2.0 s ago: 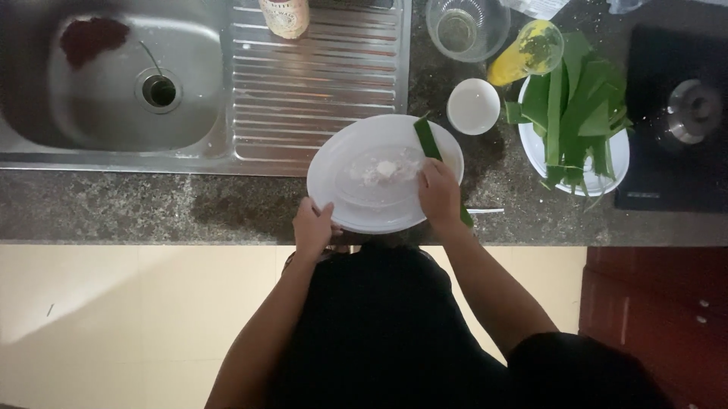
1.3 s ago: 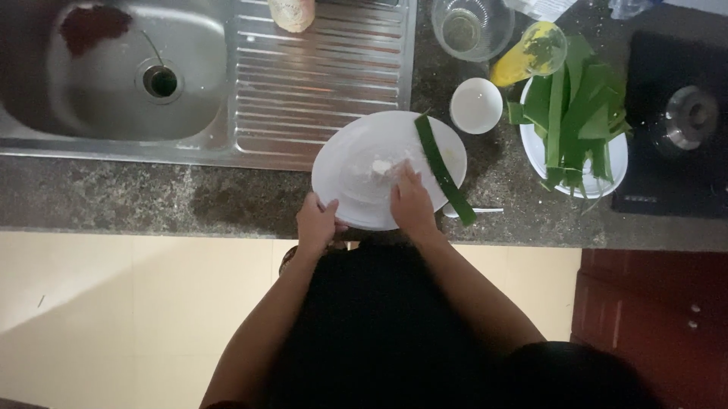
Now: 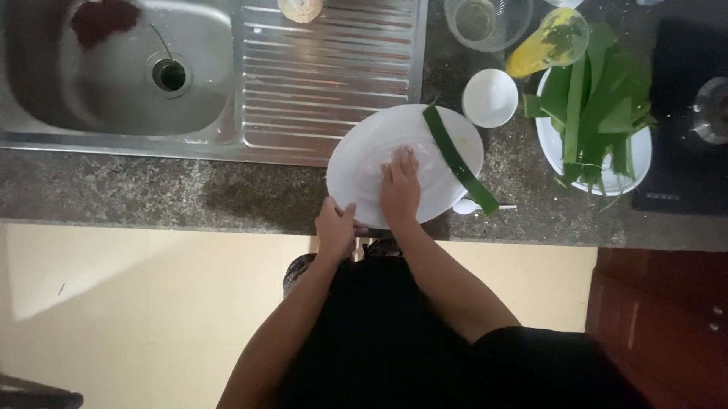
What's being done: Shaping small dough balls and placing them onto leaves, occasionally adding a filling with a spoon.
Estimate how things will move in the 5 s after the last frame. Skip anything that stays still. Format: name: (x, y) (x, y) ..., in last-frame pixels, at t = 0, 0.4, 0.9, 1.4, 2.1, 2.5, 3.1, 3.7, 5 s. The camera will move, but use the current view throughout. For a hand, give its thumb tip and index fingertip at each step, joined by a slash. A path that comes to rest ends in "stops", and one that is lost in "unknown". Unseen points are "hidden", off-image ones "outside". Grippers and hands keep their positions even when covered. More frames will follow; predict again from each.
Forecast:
small lump of white dough: (403, 156) (398, 158) (431, 157) (427, 163) (408, 157) (391, 168) (434, 153) (420, 148) (370, 167)
left hand: (358, 204)/(348, 215) (351, 203)/(344, 212) (353, 200)/(344, 211) (355, 199)/(347, 208) (356, 200)/(347, 211) (354, 200)/(346, 208) (354, 202)/(344, 212) (348, 201)/(343, 212) (344, 192)/(340, 202)
right hand: (386, 166)/(397, 151) (387, 168)/(391, 154) (433, 154)/(440, 148) (433, 172)/(439, 157) (391, 179)/(407, 159) (391, 190)/(390, 177) (441, 151)/(448, 143) (415, 159)/(428, 140) (368, 181)/(363, 171)

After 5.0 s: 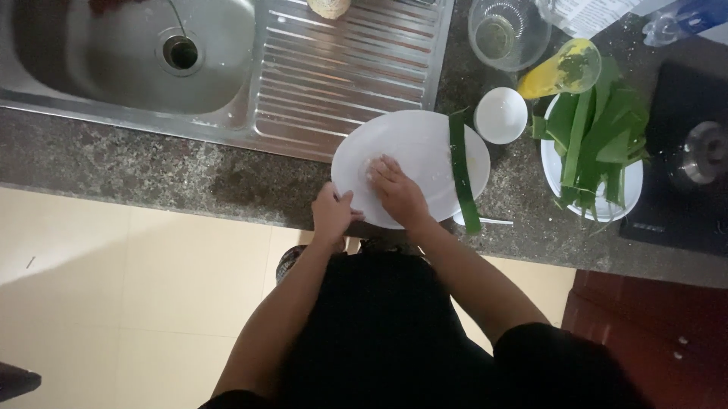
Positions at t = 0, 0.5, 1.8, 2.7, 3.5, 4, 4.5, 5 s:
small lump of white dough: (377, 168) (404, 177) (379, 171) (401, 163) (393, 168) (393, 159) stops
left hand: (352, 189)/(345, 199) (353, 193)/(345, 200) (365, 198)/(352, 201) (362, 195)/(348, 194) (379, 199)/(381, 179) (384, 196)/(383, 172) (395, 189)/(395, 163) (392, 170)/(392, 150)
right hand: (374, 181)/(369, 172) (408, 182)/(408, 163) (368, 189)/(368, 166) (374, 190)/(376, 168) (384, 189)/(392, 139) (388, 180)/(390, 154) (394, 177)/(415, 143) (400, 173)/(405, 144)

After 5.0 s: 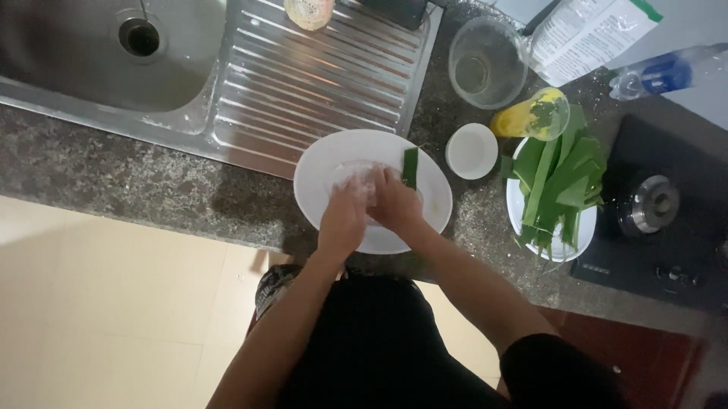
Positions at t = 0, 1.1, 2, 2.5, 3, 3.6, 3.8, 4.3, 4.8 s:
small lump of white dough: (367, 187) (373, 192) (375, 193) (377, 194) (380, 199) (392, 200) (392, 200) (390, 194) (394, 191)
white plastic spoon: (456, 257) (456, 257) (456, 257) (456, 257) (456, 257) (456, 257) (456, 257) (466, 242) (489, 172)
left hand: (359, 200)/(362, 180) (351, 181)/(362, 181) (369, 184)/(386, 185) (348, 171)/(354, 189) (366, 175)/(366, 185) (367, 157)/(373, 184) (371, 156)/(377, 181) (387, 190)/(387, 179) (376, 204)/(383, 184)
right hand: (368, 202)/(376, 173) (373, 187)/(377, 196) (372, 203)/(384, 172) (422, 188)/(419, 183) (386, 202)/(390, 198) (424, 204)/(420, 194) (470, 241)/(466, 231) (476, 272)/(474, 255) (489, 183)/(483, 188)

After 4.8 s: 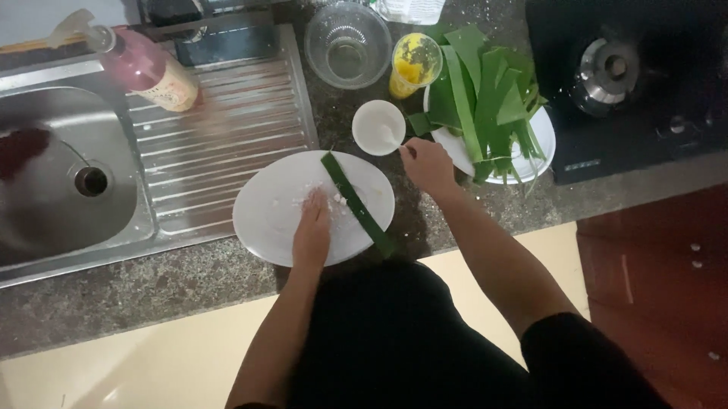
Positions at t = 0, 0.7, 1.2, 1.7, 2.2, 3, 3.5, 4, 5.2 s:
white plastic spoon: (394, 141) (378, 161) (341, 207) (342, 210) (367, 177) (419, 166) (418, 216) (408, 210) (402, 213)
left hand: (322, 217)/(319, 197) (324, 214)/(315, 206) (293, 220)/(289, 210) (292, 221)/(295, 214) (299, 220)/(299, 212) (325, 218)/(327, 197) (326, 214)/(319, 220) (331, 216)/(322, 197) (328, 241)/(313, 215)
right hand: (403, 149)/(404, 155) (396, 170)/(392, 174) (358, 211)/(361, 215) (361, 211)/(363, 218) (387, 186)/(384, 192) (435, 183)/(429, 182) (434, 225)/(432, 223) (423, 211)/(423, 208) (344, 204)/(342, 198)

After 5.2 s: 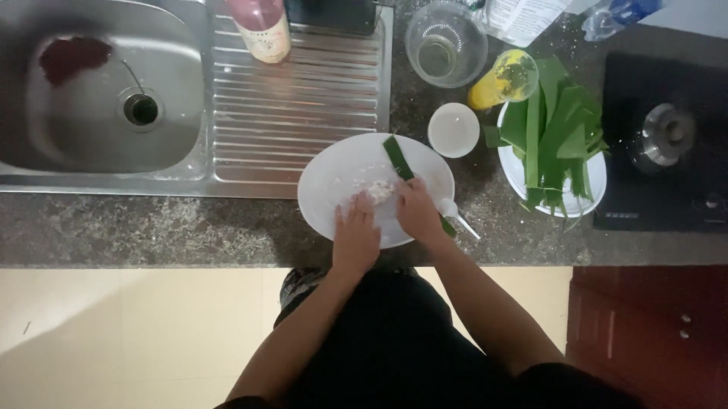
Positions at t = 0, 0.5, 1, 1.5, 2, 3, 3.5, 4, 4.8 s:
left hand: (379, 226)/(370, 198) (382, 230)/(373, 200) (377, 201)/(378, 186) (377, 200)/(379, 195) (377, 219)/(375, 205) (377, 220)/(377, 193) (374, 212)/(373, 191) (367, 230)/(363, 206) (362, 213)/(354, 190)
right hand: (400, 194)/(398, 188) (382, 201)/(385, 202) (388, 198)/(400, 202) (383, 195)/(389, 191) (387, 193)/(388, 186) (382, 220)/(377, 196) (390, 211)/(380, 198) (370, 208)/(362, 186) (384, 201)/(385, 176)

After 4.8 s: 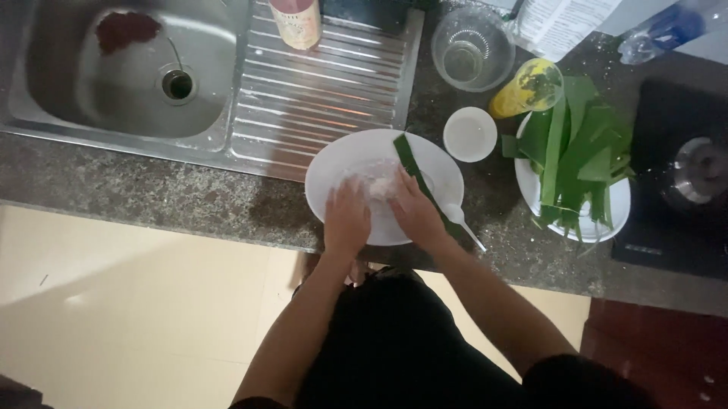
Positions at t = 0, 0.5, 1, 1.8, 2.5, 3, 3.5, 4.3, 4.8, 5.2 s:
small lump of white dough: (380, 187) (382, 186) (377, 189) (374, 190) (377, 189) (374, 177) (381, 187) (381, 190) (388, 193) (398, 192)
left hand: (367, 206)/(362, 183) (383, 203)/(376, 181) (372, 219)/(367, 195) (373, 218)/(370, 198) (363, 223)/(367, 201) (362, 221)/(365, 203) (390, 196)/(375, 171) (380, 198)/(379, 183) (399, 203)/(386, 177) (403, 208)/(398, 184)
right hand: (390, 198)/(394, 173) (375, 225)/(383, 189) (377, 204)/(383, 175) (375, 196)/(376, 186) (377, 200)/(375, 180) (381, 188)/(380, 179) (381, 180)/(374, 186) (381, 194)/(369, 202) (388, 207)/(389, 201) (394, 215)/(388, 201)

